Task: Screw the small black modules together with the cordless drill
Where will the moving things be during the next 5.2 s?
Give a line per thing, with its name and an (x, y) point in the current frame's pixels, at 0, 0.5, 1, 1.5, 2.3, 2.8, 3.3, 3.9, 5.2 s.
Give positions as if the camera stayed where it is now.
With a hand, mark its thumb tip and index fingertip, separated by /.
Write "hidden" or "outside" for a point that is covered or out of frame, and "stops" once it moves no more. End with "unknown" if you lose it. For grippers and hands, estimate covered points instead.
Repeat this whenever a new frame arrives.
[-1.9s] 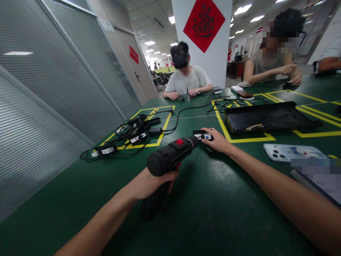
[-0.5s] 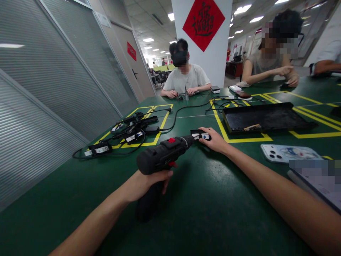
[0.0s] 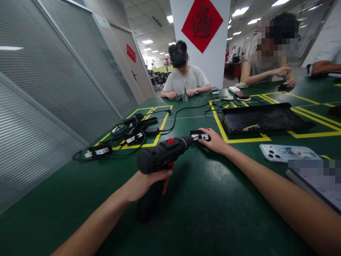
left hand: (174, 171)/(175, 168) (173, 171)/(175, 168) (175, 172)/(178, 165) (175, 172)/(176, 169) (173, 172)/(175, 169) (173, 173)/(177, 172) (174, 173)/(175, 170) (172, 172)/(172, 178) (178, 174)/(176, 172)

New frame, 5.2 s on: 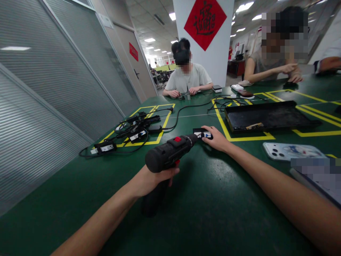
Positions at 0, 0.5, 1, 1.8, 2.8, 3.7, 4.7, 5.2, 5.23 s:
black and red cordless drill: (166, 160) (171, 165) (169, 163) (165, 159) stops

